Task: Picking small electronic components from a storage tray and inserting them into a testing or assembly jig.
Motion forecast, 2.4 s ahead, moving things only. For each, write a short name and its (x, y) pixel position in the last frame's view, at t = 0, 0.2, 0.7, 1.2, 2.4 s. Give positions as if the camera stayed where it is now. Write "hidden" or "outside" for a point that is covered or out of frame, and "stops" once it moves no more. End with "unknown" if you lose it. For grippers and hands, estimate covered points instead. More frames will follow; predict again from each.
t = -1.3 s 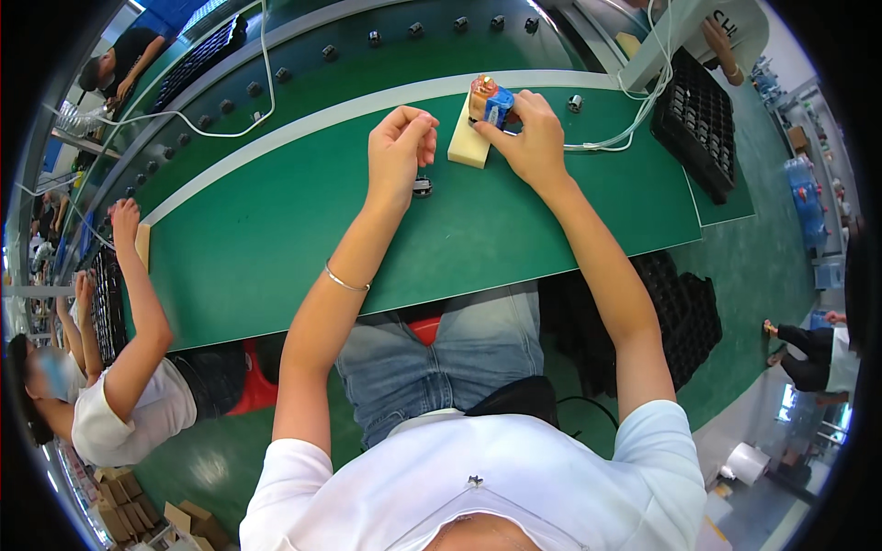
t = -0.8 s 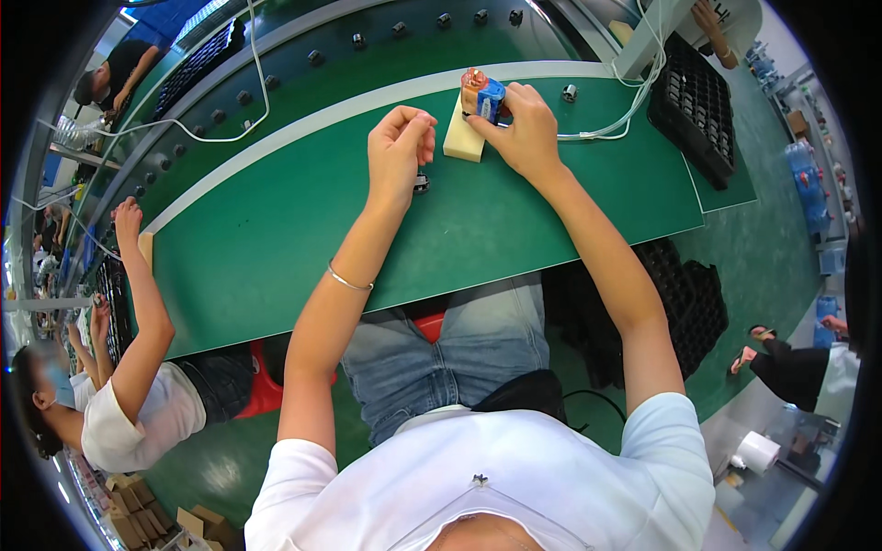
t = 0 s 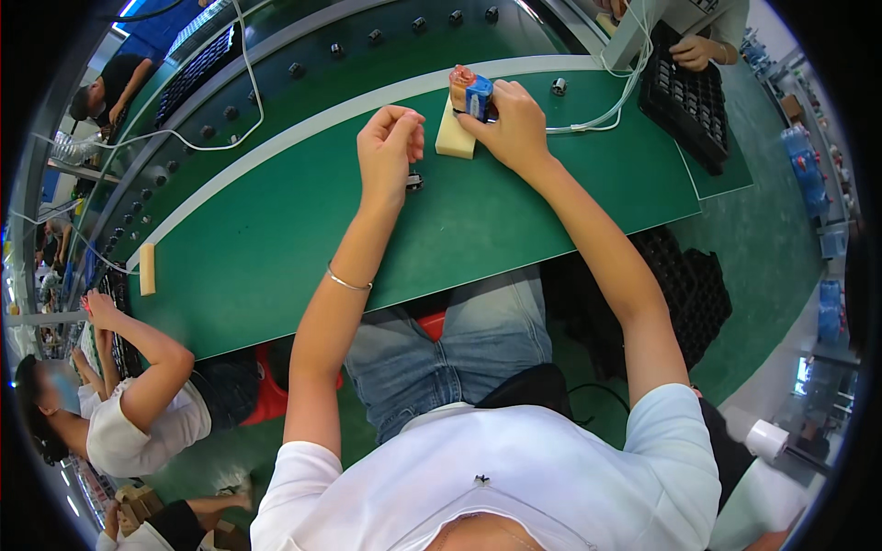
blue and orange battery tester: (471, 94) (476, 93) (490, 90) (489, 86) (460, 91)

